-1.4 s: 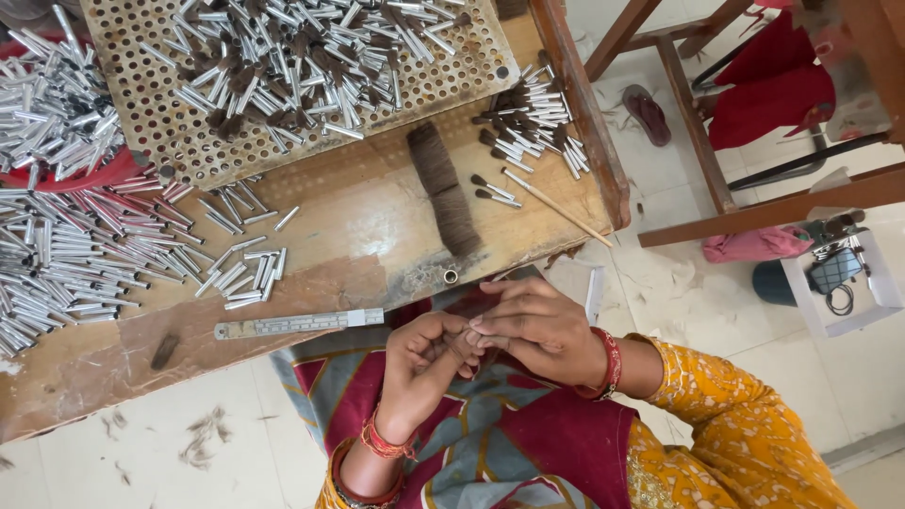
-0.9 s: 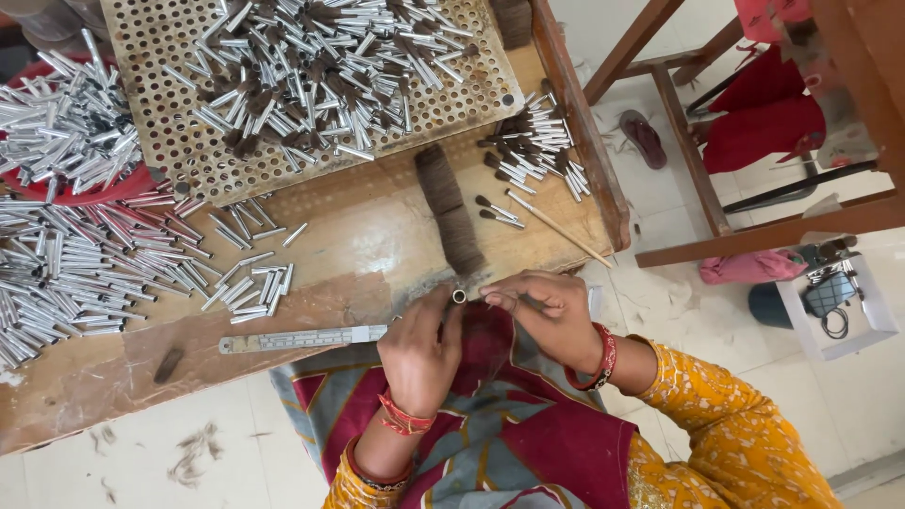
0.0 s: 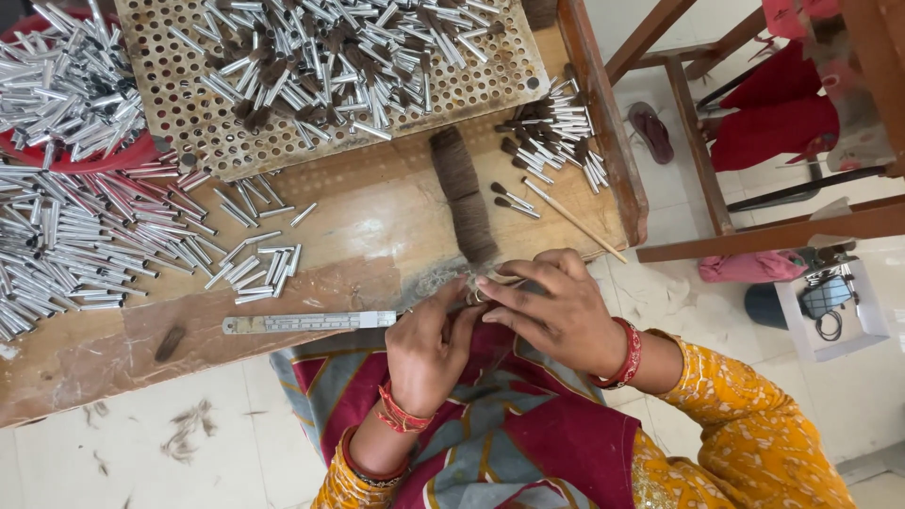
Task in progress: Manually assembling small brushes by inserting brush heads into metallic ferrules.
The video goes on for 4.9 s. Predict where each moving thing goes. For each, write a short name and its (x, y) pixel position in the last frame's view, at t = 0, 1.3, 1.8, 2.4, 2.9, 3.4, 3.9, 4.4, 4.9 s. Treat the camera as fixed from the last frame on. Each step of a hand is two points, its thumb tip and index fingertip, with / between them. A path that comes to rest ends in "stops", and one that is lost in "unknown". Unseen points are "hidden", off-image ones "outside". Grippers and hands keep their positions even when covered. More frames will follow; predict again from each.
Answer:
tuft of brown bristles: (474, 288) (475, 288) (481, 290) (478, 291) (477, 290) (473, 290) (470, 287) (474, 286) (478, 338)
left hand: (468, 306)/(461, 282) (229, 322)/(232, 311) (337, 300)/(333, 286) (476, 312)/(456, 295) (480, 306)/(459, 289) (475, 300)/(462, 288) (462, 302)/(456, 284) (470, 315)/(454, 294) (470, 341)/(483, 338)
right hand: (496, 317)/(484, 280) (479, 304)/(469, 284) (484, 302)/(478, 281) (488, 302)/(475, 281) (487, 300)/(473, 279) (491, 299)/(474, 277) (476, 300)/(464, 274) (485, 289)/(482, 284) (496, 334)/(487, 323)

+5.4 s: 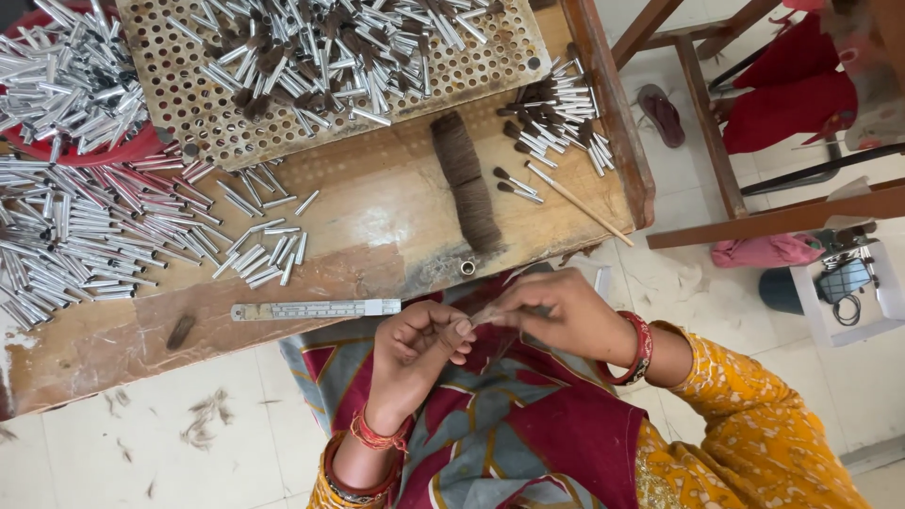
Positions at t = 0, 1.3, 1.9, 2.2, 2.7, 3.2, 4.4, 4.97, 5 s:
silver metal ferrule: hidden hidden (472, 333) (476, 332) (466, 322) (472, 325) (473, 320) (462, 313) (460, 312)
left hand: (459, 325)/(464, 324) (265, 299)/(258, 290) (457, 325)/(453, 321) (461, 326)/(457, 320) (452, 316)/(447, 312) (456, 322)/(449, 316) (459, 325)/(451, 317) (466, 325)/(461, 308) (467, 325)/(461, 306)
right hand: (509, 309)/(500, 301) (490, 329)/(477, 319) (498, 334)/(492, 325) (499, 333)/(494, 322) (490, 331)/(478, 315) (491, 335)/(476, 316) (489, 355)/(485, 312) (487, 324)/(482, 308) (487, 322)/(484, 307)

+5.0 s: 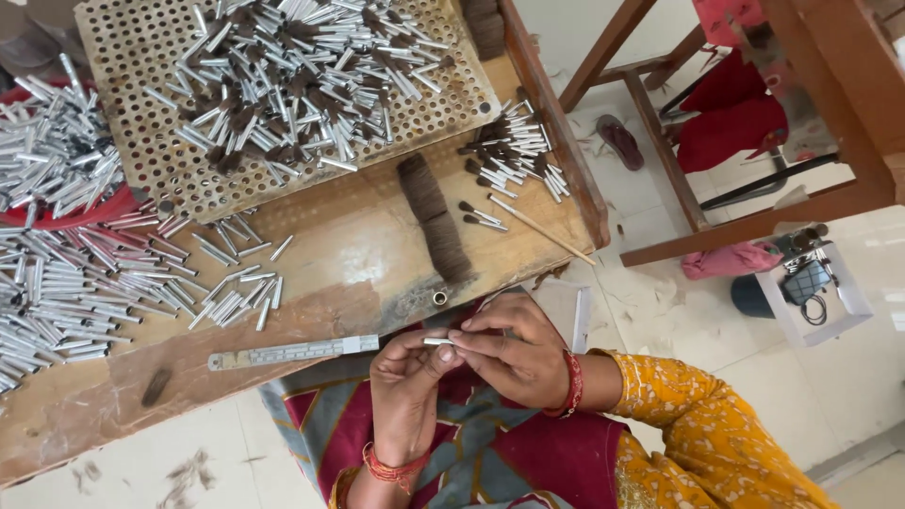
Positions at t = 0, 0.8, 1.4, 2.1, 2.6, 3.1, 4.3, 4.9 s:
thin wooden stick: (542, 230) (492, 324) (476, 325) (550, 241) stops
tuft of brown bristles: (449, 334) (427, 320) (437, 322) (449, 324) (453, 331) (443, 322) (375, 335) hidden
silver metal ferrule: (437, 341) (404, 316) (420, 320) (447, 328) (450, 335) (441, 329) (391, 334) (424, 300)
left hand: (446, 353)/(439, 335) (408, 324)/(405, 310) (425, 331)/(416, 319) (454, 339)/(445, 328) (457, 342)/(450, 331) (455, 349)/(441, 333) (347, 359)/(337, 334) (361, 352)/(345, 334)
right hand: (463, 348)/(457, 334) (504, 334)/(467, 322) (502, 330)/(468, 321) (461, 334)/(454, 317) (455, 326)/(458, 322) (451, 338)/(451, 325) (413, 343)/(392, 334) (440, 312)/(427, 300)

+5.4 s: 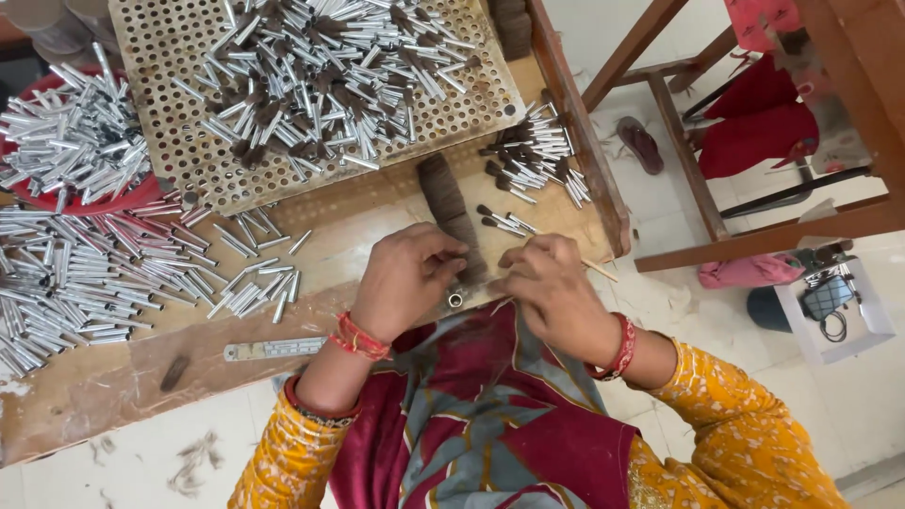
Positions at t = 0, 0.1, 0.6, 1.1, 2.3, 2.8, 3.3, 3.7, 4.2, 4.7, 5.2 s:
tuft of brown bristles: hidden hidden hidden (475, 278) (472, 336) (470, 345) (464, 309) (466, 297) (465, 300) (455, 311) (462, 300)
left hand: (456, 258)/(456, 242) (464, 261)/(465, 248) (463, 262)/(465, 246) (468, 275)/(463, 259) (468, 344)/(463, 326) (468, 348)/(471, 348) (440, 319)/(431, 310) (455, 309)/(454, 288) (451, 312)/(451, 293) (452, 325)/(433, 284) (437, 329)/(415, 276)
right hand: (529, 281)/(501, 271) (520, 299)/(490, 289) (512, 292)/(484, 280) (489, 297)/(487, 287) (496, 343)/(485, 327) (484, 364)/(474, 332) (493, 320)/(488, 310) (485, 297)/(478, 286) (478, 310)/(463, 287) (475, 334)/(458, 299) (467, 319)/(457, 300)

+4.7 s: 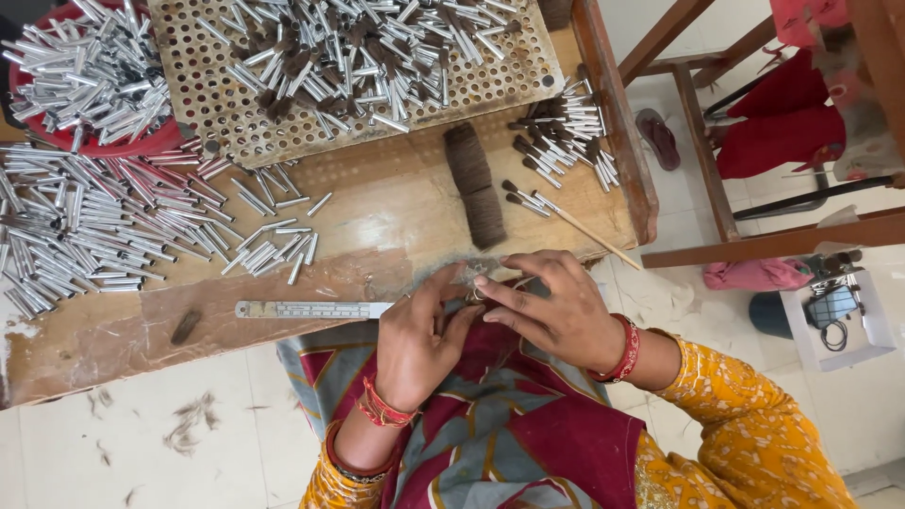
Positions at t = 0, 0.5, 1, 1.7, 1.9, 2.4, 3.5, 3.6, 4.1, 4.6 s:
small brass shaping cup: (477, 293) (481, 283) (477, 278) (481, 278) (482, 278) (484, 274) (483, 270) (484, 268) (484, 274) (474, 270)
tuft of brown bristles: (477, 291) (483, 281) (477, 277) (481, 277) (482, 279) (484, 274) (483, 269) (484, 267) (484, 271) (493, 319)
left hand: (471, 305)/(456, 263) (457, 309)/(439, 253) (300, 283)/(296, 283) (439, 302)/(433, 289) (444, 300)/(438, 287) (474, 303)/(464, 288) (475, 283)/(467, 266) (475, 285)/(468, 266) (480, 289)/(470, 272) (477, 315)/(496, 319)
right hand: (494, 316)/(482, 279) (486, 300)/(477, 281) (490, 284)/(484, 265) (486, 293)/(480, 270) (488, 295)/(478, 272) (489, 291)/(483, 269) (491, 288)/(478, 250) (487, 286)/(474, 254) (486, 280)/(483, 270) (510, 317)/(502, 308)

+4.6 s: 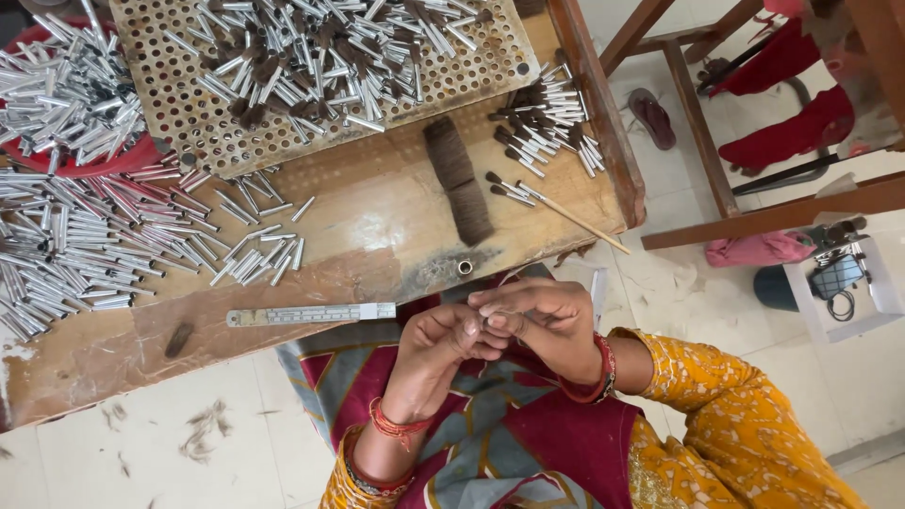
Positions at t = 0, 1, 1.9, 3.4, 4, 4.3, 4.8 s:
tuft of brown bristles: (484, 321) (494, 337) (458, 336) (474, 327) (474, 326) (489, 326) (481, 327)
left hand: (467, 318)/(488, 321) (481, 337)/(479, 338) (298, 267)/(286, 254) (455, 320)/(447, 316) (453, 323)/(447, 315) stops
right hand: (501, 318)/(493, 310) (503, 353)/(483, 325) (494, 335)/(480, 328) (488, 333)/(481, 319) (488, 335)/(473, 316) (481, 350)/(470, 287) (487, 344)/(475, 311)

